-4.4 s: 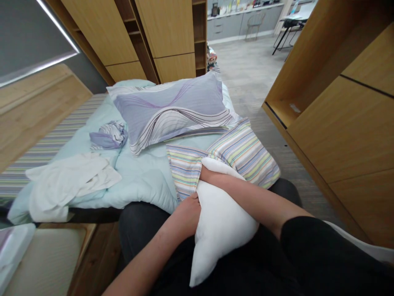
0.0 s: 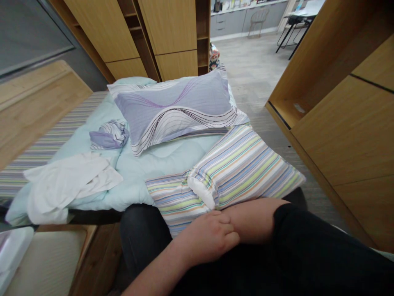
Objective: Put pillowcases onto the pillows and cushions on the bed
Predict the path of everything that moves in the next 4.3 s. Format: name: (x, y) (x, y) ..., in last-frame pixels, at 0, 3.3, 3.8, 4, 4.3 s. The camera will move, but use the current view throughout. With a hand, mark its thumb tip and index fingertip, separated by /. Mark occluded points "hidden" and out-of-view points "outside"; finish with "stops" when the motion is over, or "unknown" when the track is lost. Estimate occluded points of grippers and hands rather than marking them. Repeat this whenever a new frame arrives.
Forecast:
multicolor striped pillowcase: (227, 179) (216, 189) (216, 191) (214, 196) (213, 193)
left hand: (234, 242)/(229, 241) (144, 210)/(150, 209) (156, 216)/(158, 212) (167, 219)/(162, 214) (158, 211)/(159, 209)

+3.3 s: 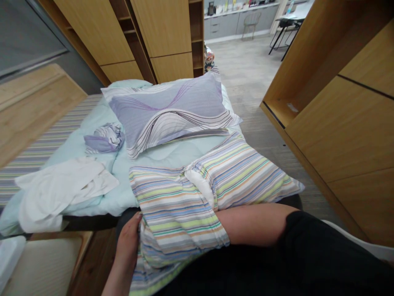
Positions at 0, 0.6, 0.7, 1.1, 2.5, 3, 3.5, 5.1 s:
left hand: (140, 215)/(146, 214) (152, 221)/(154, 216) (163, 223)/(158, 218) (154, 215)/(155, 213) unknown

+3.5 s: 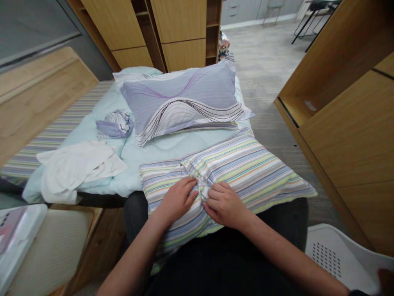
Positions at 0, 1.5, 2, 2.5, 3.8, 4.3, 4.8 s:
multicolor striped pillowcase: (219, 177) (214, 187) (211, 153) (209, 170) (210, 167) (206, 168) (202, 175)
left hand: (197, 193)/(199, 184) (149, 177)/(149, 177) (96, 162)/(99, 151) (134, 184)/(135, 174) (177, 146)/(170, 140) (149, 170)/(151, 174) (142, 176)/(142, 181)
right hand: (203, 204)/(210, 207) (274, 152)/(274, 150) unknown

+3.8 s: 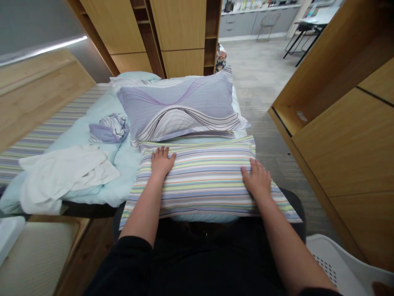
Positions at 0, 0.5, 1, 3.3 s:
multicolor striped pillowcase: (206, 177) (202, 178) (198, 185) (201, 178)
left hand: (174, 154)/(166, 147) (143, 178)/(145, 182) (135, 184)/(135, 190) (125, 182)/(123, 193)
right hand: (243, 167)/(250, 160) (256, 171)/(255, 173) (255, 171)/(259, 179) (273, 175)/(277, 183)

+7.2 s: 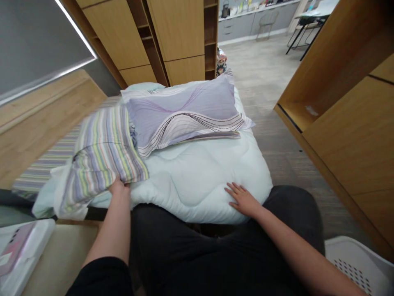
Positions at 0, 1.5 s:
purple wave-pattern pillowcase: (185, 115) (209, 180)
right hand: (230, 199)/(224, 188) (256, 177)/(258, 169)

